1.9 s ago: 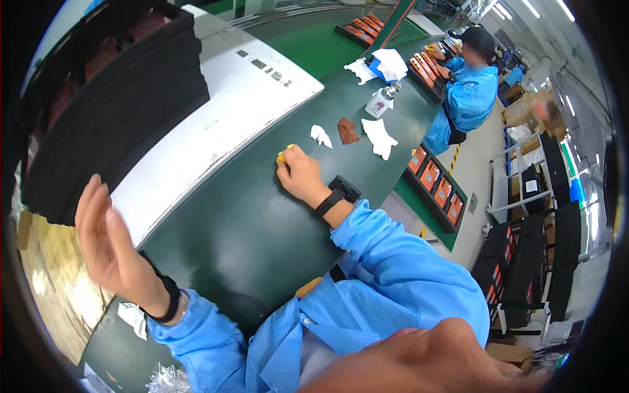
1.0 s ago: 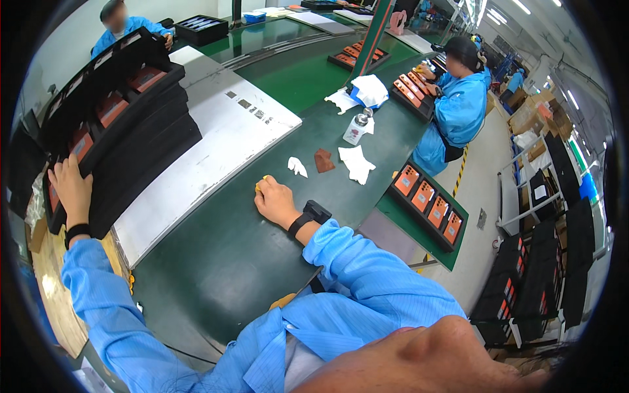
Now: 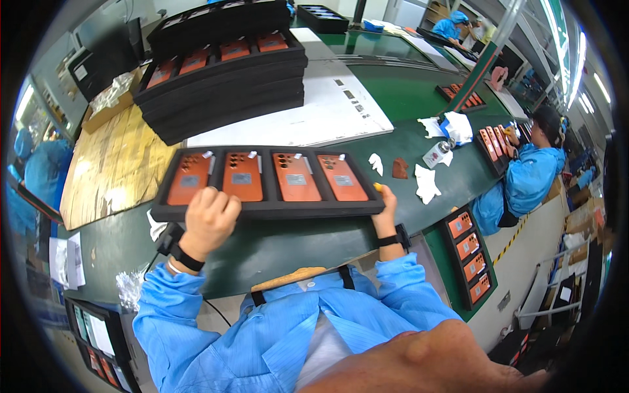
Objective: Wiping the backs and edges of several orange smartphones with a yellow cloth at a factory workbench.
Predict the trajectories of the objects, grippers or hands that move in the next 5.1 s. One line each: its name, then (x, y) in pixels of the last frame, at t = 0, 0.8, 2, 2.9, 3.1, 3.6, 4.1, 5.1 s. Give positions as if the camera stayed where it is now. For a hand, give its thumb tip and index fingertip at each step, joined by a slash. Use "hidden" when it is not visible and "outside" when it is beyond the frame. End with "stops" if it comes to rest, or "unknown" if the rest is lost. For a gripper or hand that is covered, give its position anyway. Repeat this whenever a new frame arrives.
black foam phone tray: (268, 184) (280, 213) stops
orange smartphone: (190, 178) (215, 219) stops
orange smartphone: (243, 177) (257, 210) stops
orange smartphone: (296, 178) (304, 202) (300, 199) (298, 189) (297, 194) (302, 202) stops
orange smartphone: (342, 178) (349, 196) (343, 191) (323, 189) (313, 193) (309, 201) stops
left hand: (228, 212)/(232, 202) (297, 237)/(289, 225) (314, 219)/(311, 177) (303, 201)/(295, 198) (303, 203)/(294, 200) (301, 213)/(296, 195) (302, 226)/(299, 199) (298, 211)/(297, 191)
right hand: (370, 190)/(370, 188) (367, 204)/(370, 197) (344, 215)/(346, 190) (336, 200)/(334, 188) (321, 208)/(321, 198) (322, 223)/(315, 211) (326, 240)/(315, 220) (318, 216)/(314, 206)

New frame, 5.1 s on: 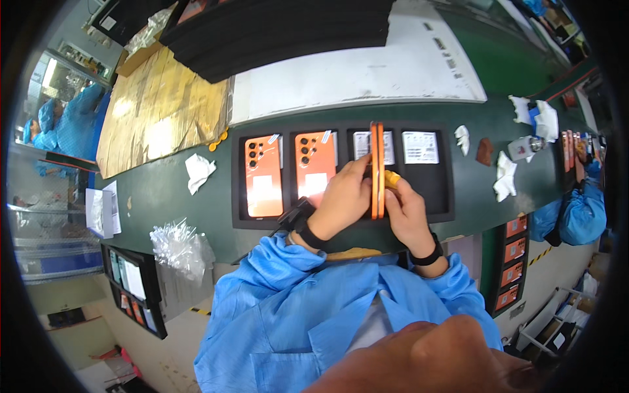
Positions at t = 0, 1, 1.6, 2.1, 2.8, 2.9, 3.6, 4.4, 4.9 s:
orange smartphone: (374, 170) (389, 172) (391, 188) (389, 183) (388, 192) (385, 191) (375, 167) (384, 168) (397, 160)
orange smartphone: (381, 170) (398, 179) (404, 191) (402, 188) (398, 198) (394, 197) (382, 168) (392, 169) (409, 157)
left hand: (365, 177)/(368, 153) (374, 196)/(371, 160) (369, 195)/(377, 164) (369, 195)/(378, 161) (374, 191)/(380, 159) (374, 191)/(381, 158) (367, 188)/(369, 146) (373, 193)/(380, 147) (371, 195)/(381, 149)
right hand: (387, 191)/(385, 176) (382, 211)/(398, 176) (380, 211)/(398, 178) (380, 209)/(397, 175) (418, 211)/(400, 171) (419, 209)/(401, 169) (405, 170)/(390, 158) (397, 179)/(395, 153) (404, 185)/(411, 159)

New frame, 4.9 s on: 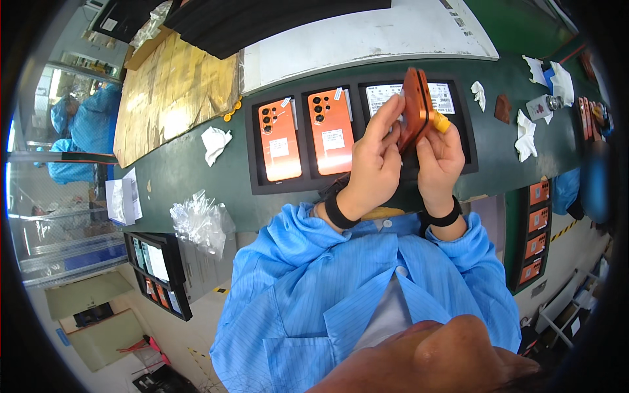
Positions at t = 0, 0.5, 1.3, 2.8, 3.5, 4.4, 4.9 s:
orange smartphone: (412, 109) (413, 129) (409, 133) (404, 133) (395, 130) (409, 129) (414, 128)
orange smartphone: (424, 106) (423, 128) (419, 133) (414, 132) (405, 130) (419, 128) (425, 127)
small white wipe: (479, 94) (479, 94) (479, 94) (475, 97) (553, 101) (507, 120) (436, 147)
left hand: (389, 147)/(395, 98) (399, 157)/(397, 104) (417, 162)/(415, 97) (411, 161)/(411, 98) (405, 158)/(404, 95) (415, 159)/(416, 95) (416, 156)/(421, 94)
right hand: (422, 135)/(427, 108) (424, 143)/(429, 119) (426, 138)/(424, 120) (475, 98)/(479, 94) (550, 101)/(554, 101) (557, 96)/(560, 97) (448, 153)/(455, 145)

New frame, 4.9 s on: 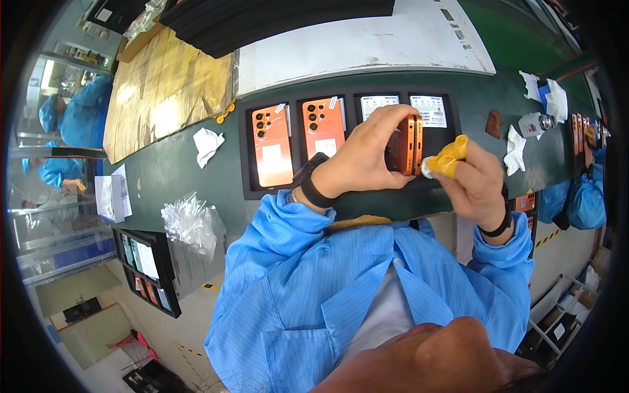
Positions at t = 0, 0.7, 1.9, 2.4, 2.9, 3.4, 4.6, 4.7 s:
orange smartphone: (408, 145) (412, 146) (414, 149) (407, 143) (403, 145) (418, 152) (387, 126) (387, 126)
orange smartphone: (419, 145) (422, 147) (424, 151) (418, 144) (413, 146) (430, 152) (429, 118) (430, 118)
small white wipe: (428, 167) (421, 141) (417, 130) (410, 149) (494, 142) (486, 163) stops
left hand: (408, 171)/(417, 113) (411, 170)/(420, 113) (412, 172)/(422, 112) (406, 173)/(417, 114) (404, 174)/(414, 116) (414, 176)/(429, 120) (324, 141)/(330, 117) (313, 142)/(313, 118)
right hand: (438, 173)/(447, 167) (431, 149)/(435, 145) (428, 141)/(427, 137) (424, 140)/(426, 135) (496, 141)/(500, 135) (438, 150)/(430, 132) (429, 160)/(429, 141) (431, 160)/(430, 141)

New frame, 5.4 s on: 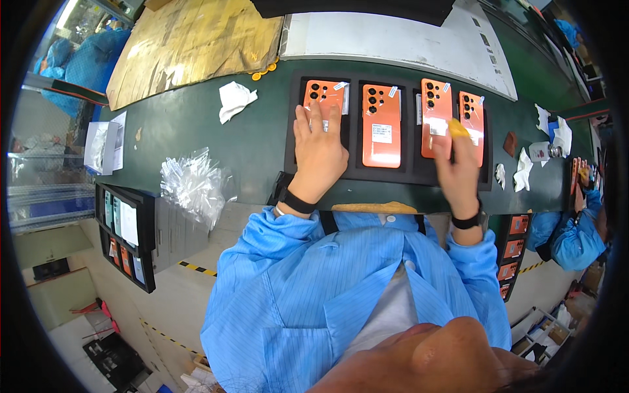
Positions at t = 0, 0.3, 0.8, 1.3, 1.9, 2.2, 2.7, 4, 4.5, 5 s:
orange smartphone: (322, 115) (319, 116) (303, 100) (393, 115) (393, 119) (394, 116) (396, 119) (400, 112) (392, 116) (393, 118)
orange smartphone: (381, 127) (383, 123) (407, 116) (401, 117) (399, 121) (400, 119) (403, 120) (410, 113) (398, 117) (398, 119)
left hand: (337, 142)/(334, 106) (339, 137)/(338, 99) (314, 111)/(303, 114) (390, 125)/(384, 119) (392, 179)/(383, 125) (394, 179)/(385, 126) (395, 124)/(389, 109) (384, 124)/(388, 95) (371, 128)/(380, 96) (379, 129)/(388, 93)
right hand: (437, 149)/(447, 127) (366, 135)/(376, 101) (408, 130)/(413, 118) (402, 126)/(402, 119) (395, 163)/(395, 135) (397, 165)/(395, 133) (405, 129)/(397, 118) (416, 135)/(420, 101) (408, 143)/(406, 113) (407, 138)/(397, 107)

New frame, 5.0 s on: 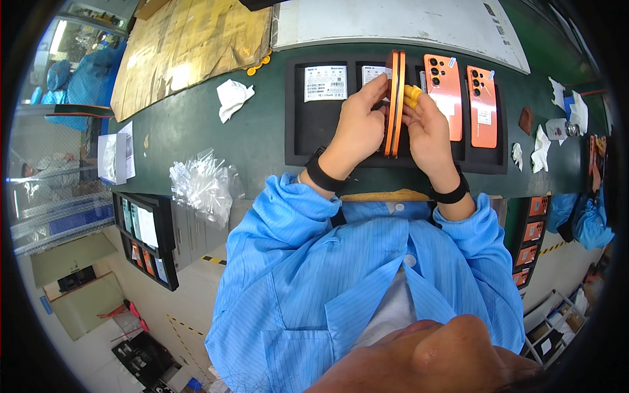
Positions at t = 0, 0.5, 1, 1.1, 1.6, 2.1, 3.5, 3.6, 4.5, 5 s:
orange smartphone: (391, 103) (404, 75) (407, 89) (407, 91) (405, 111) (387, 138) (365, 79) (333, 71) (325, 85) (295, 83)
orange smartphone: (399, 103) (418, 74) (420, 90) (420, 92) (418, 113) (396, 138) (390, 87) (381, 86) (387, 86) (387, 86)
left hand: (381, 114)/(388, 74) (383, 107)/(386, 62) (378, 128)/(390, 81) (379, 129)/(389, 84) (380, 131)/(390, 89) (384, 131)/(378, 102) (376, 69)/(358, 35) (350, 67)/(334, 35) (335, 88)/(320, 46) (294, 64)/(284, 65)
right hand: (413, 121)/(399, 88) (421, 113)/(415, 80) (422, 132)/(417, 103) (422, 134)/(416, 104) (421, 129)/(419, 105) (402, 138)/(397, 119) (388, 87)/(394, 69) (379, 101)/(386, 79) (451, 132)/(461, 113) (473, 153)/(484, 141)

